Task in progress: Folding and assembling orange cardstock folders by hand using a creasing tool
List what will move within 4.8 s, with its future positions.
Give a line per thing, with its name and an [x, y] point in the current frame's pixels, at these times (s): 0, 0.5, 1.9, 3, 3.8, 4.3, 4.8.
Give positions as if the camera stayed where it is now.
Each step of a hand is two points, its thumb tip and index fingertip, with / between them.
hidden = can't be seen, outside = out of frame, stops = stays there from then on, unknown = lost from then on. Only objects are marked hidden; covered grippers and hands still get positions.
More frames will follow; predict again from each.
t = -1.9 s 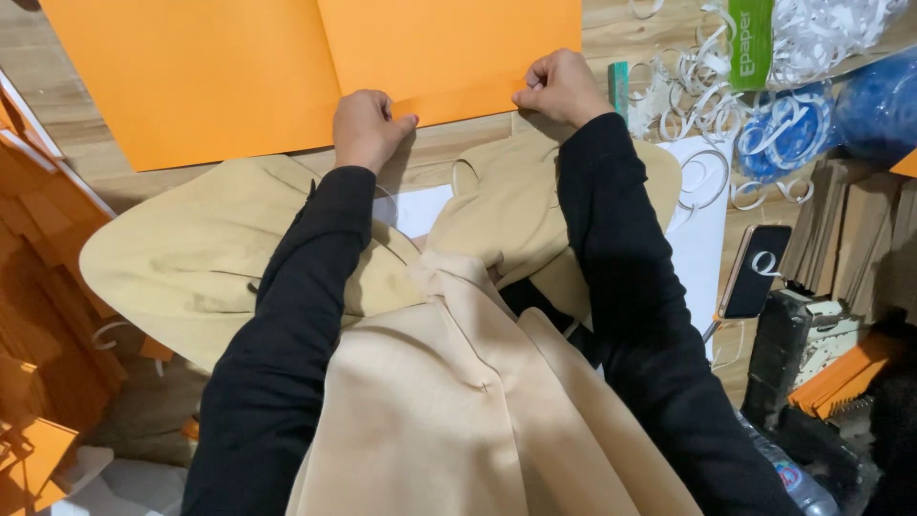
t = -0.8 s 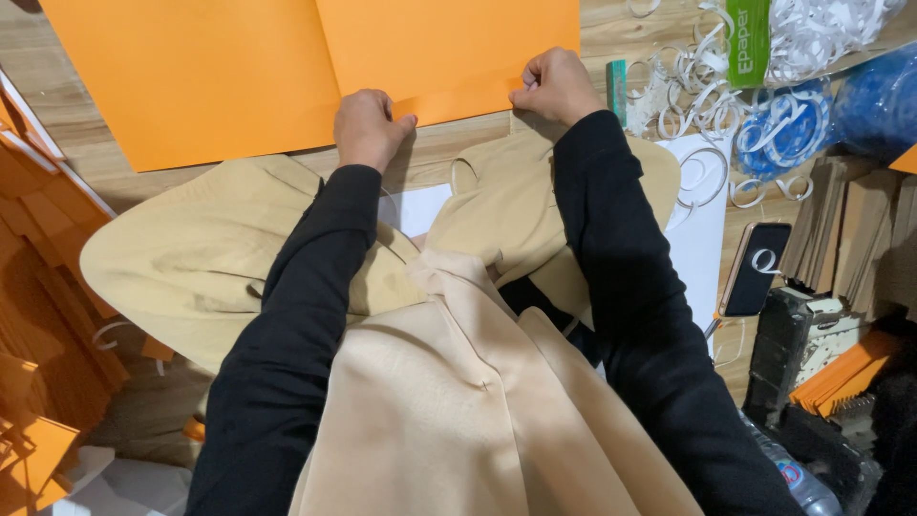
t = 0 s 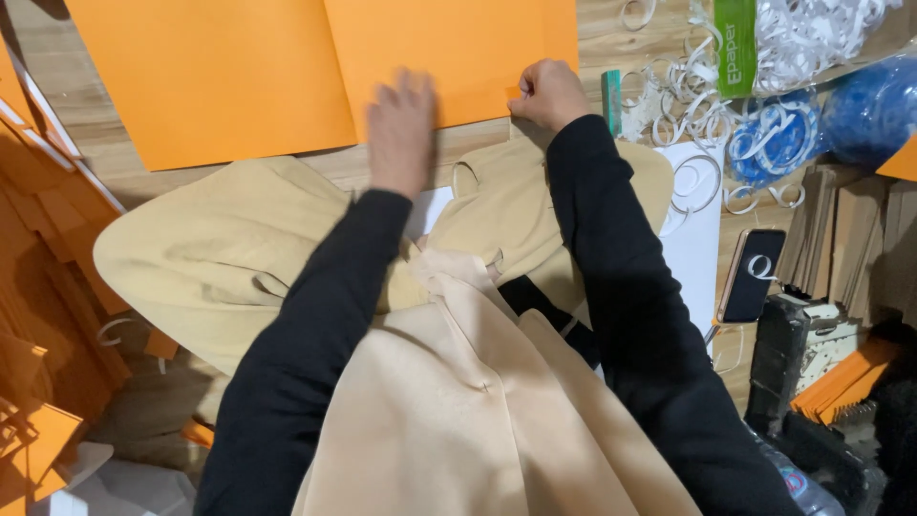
orange cardstock folder: [337, 69] [337, 69] [337, 69] [326, 61] [323, 45] [317, 2] [295, 12]
orange cardstock strip: [458, 107] [454, 108] [454, 108] [454, 108] [454, 108] [459, 117] [412, 128]
green creasing tool: [612, 100] [612, 100] [630, 67] hidden [556, 103] [618, 89] [613, 105]
left hand: [427, 122]/[420, 88] [455, 164]/[464, 121] [394, 119]/[404, 117] [394, 112]/[398, 113] [402, 122]/[393, 109] [293, 135]/[256, 156] [315, 118]/[336, 153]
right hand: [516, 104]/[536, 101] [517, 106]/[529, 79] [621, 84]/[637, 56] [404, 170]/[389, 152] [552, 117]/[568, 88] [589, 100]/[565, 74] [532, 76]/[524, 40]

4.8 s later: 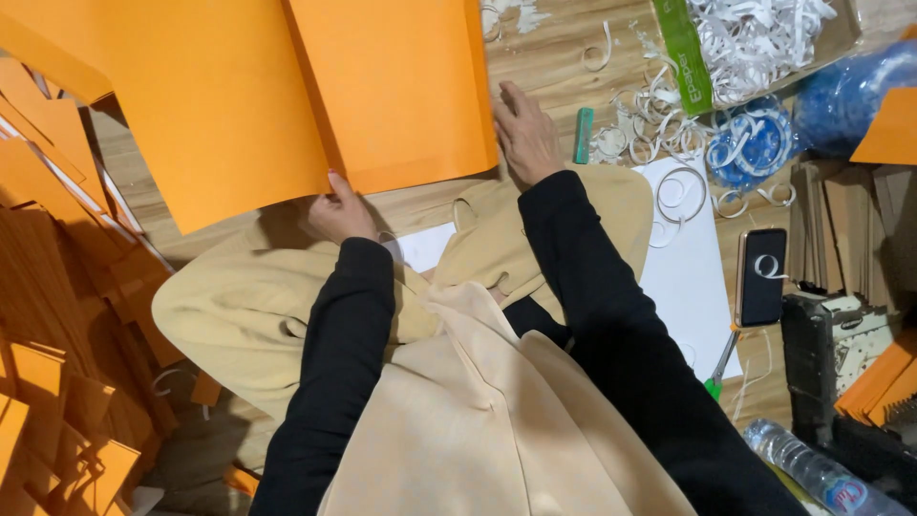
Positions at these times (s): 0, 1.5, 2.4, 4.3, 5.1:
orange cardstock folder: [304, 93] [375, 68] [351, 48] outside hidden
left hand: [327, 175]/[346, 202] [416, 171]/[401, 122] outside outside [162, 50]/[118, 27]
right hand: [504, 118]/[493, 91] [444, 103]/[444, 54] [455, 94]/[443, 57] [453, 153]/[456, 121] [413, 146]/[414, 95]

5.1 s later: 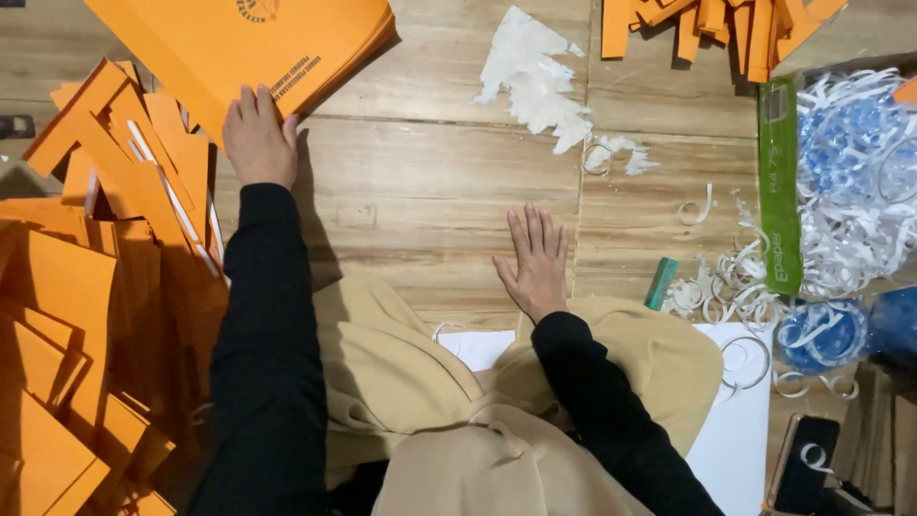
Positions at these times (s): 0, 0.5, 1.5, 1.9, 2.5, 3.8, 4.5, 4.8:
orange cardstock folder: [244, 43] [244, 43] [226, 29] [228, 28] [221, 17] [492, 149] [559, 142] [559, 146]
left hand: [292, 115]/[263, 90] [348, 10]/outside [384, 22]/outside [377, 16]/outside outside [430, 240]/[434, 228] [227, 189]/[190, 175] [184, 185]/[178, 178]
right hand: [495, 255]/[510, 213] [501, 249]/[514, 208] [502, 249]/[516, 207] [503, 249]/[517, 207] [505, 247]/[520, 205] [488, 278]/[486, 257] [622, 254]/[636, 230] [550, 260]/[551, 234]

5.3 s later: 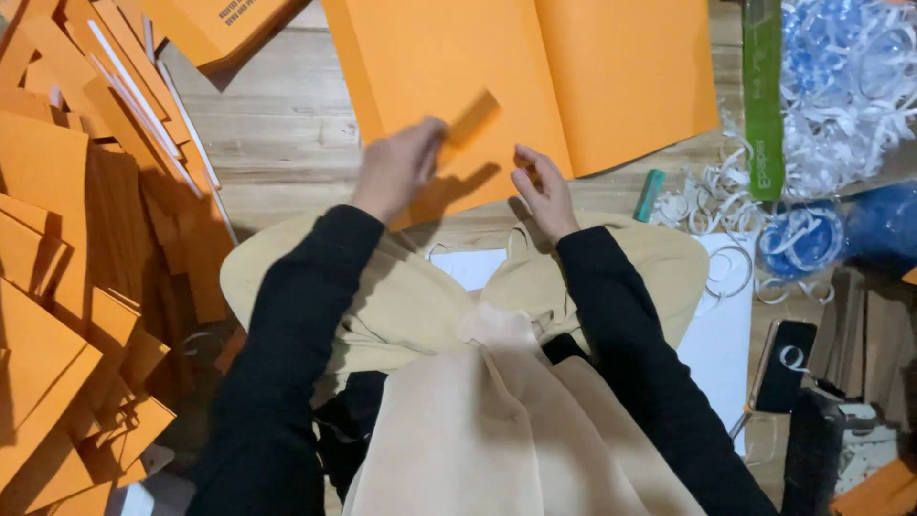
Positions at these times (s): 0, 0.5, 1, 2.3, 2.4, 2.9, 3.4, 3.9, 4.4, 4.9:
orange cardstock strip: [461, 129] [490, 196] [499, 207] [495, 217] [493, 223] [467, 277] [478, 252] [482, 213] [435, 172] [511, 162]
white tape backing strip: hidden [488, 208] hidden hidden hidden hidden [485, 275] [611, 204] [736, 133] hidden
left hand: [437, 147]/[440, 139] [452, 208]/[448, 199] [455, 205]/[454, 209] [459, 215]/[463, 217] [461, 221]/[463, 221] [454, 253]/[459, 259] [461, 236]/[466, 240] [456, 221]/[461, 225] [377, 193]/[382, 196] [496, 252]/[493, 231]
right hand: [513, 172]/[517, 147] [532, 182]/[547, 185] [459, 237]/[460, 237] [470, 239]/[474, 240] [469, 246]/[477, 247] [466, 292]/[465, 293] [473, 268]/[471, 265] [463, 240]/[468, 237] [786, 156]/[782, 153] [507, 168]/[497, 154]

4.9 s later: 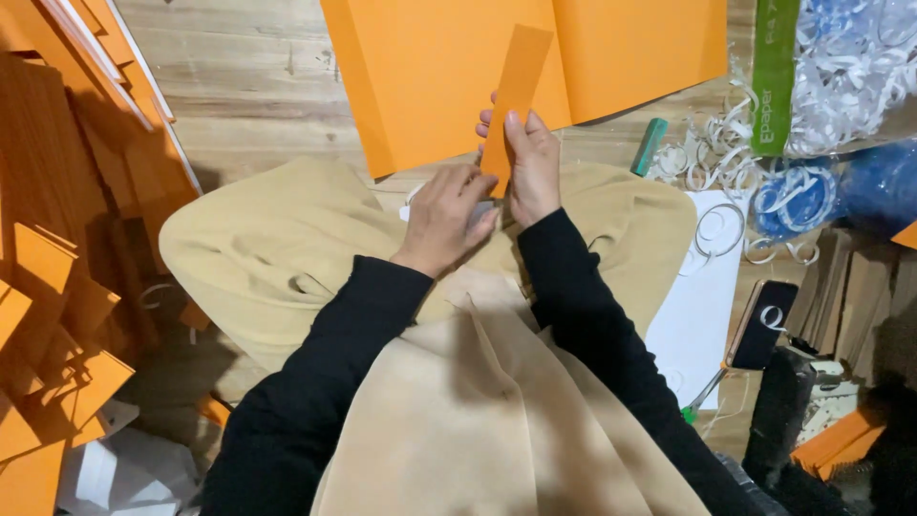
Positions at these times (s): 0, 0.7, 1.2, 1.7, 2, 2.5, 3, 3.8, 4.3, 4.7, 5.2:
green creasing tool: [649, 146] [649, 146] [649, 146] [649, 146] [649, 146] [649, 146] [649, 146] [649, 146] [649, 146] [654, 130] [483, 147]
orange cardstock strip: [516, 103] [461, 142] [471, 137] [471, 137] [468, 135] [464, 139] [461, 145] [486, 131] [486, 131] [501, 129] [498, 152]
left hand: [494, 207]/[492, 183] [385, 135]/[398, 112] [410, 145]/[408, 114] [421, 154]/[412, 115] [422, 155]/[412, 114] [424, 154]/[411, 113] [402, 134]/[404, 100] [402, 146]/[401, 99] [423, 119]/[424, 105] [444, 176]/[463, 147] [422, 134]/[433, 132]
right hand: [509, 112]/[497, 97] [461, 145]/[496, 144] [462, 144]/[493, 145] [466, 144]/[492, 146] [464, 143]/[492, 143] [464, 140]/[475, 139] [459, 160]/[480, 129] [507, 138]/[536, 129] [504, 132]/[553, 102] [643, 131]/[679, 126] [489, 161]/[490, 144]

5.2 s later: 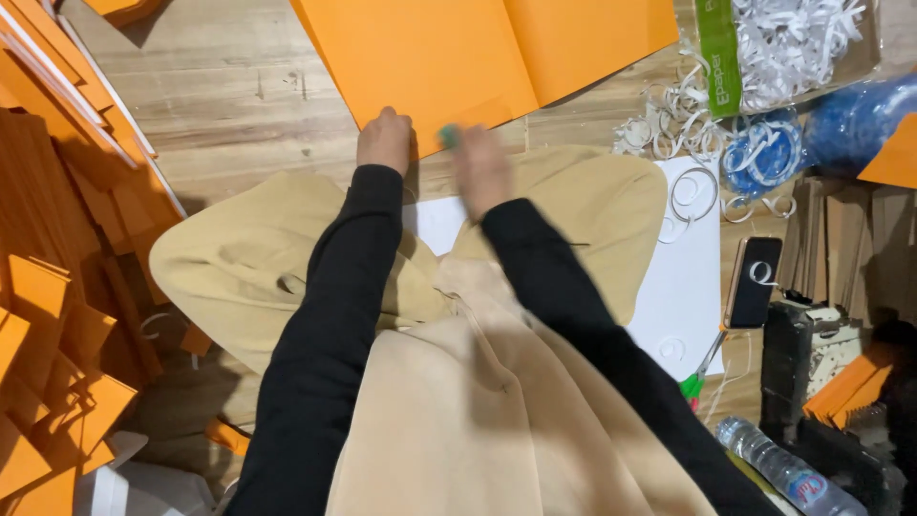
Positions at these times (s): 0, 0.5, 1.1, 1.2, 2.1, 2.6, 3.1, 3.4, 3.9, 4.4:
green creasing tool: [450, 139] [476, 132] [541, 118] [594, 109] [638, 120] stops
orange cardstock folder: [502, 60] [500, 62] [501, 57] [502, 50] [486, 31] [433, 2] outside [420, 63] [358, 82] [343, 59]
orange cardstock strip: [473, 118] [473, 118] [473, 118] [473, 118] [435, 147] [430, 29] outside outside hidden hidden
orange cardstock strip with white tape: hidden hidden hidden hidden hidden hidden [17, 34] [20, 53] outside outside
left hand: [393, 138]/[404, 135] [393, 151]/[392, 149] [384, 146]/[383, 131] [385, 144]/[361, 85] [356, 153]/[353, 82] [220, 95]/[144, 46] [113, 100]/[77, 74] [103, 98]/[48, 86] [50, 73]/[34, 84] outside
right hand: [457, 151]/[456, 135] [477, 145]/[482, 131] [546, 130]/[552, 113] [588, 117]/[601, 108] [439, 64]/[375, 37] unknown

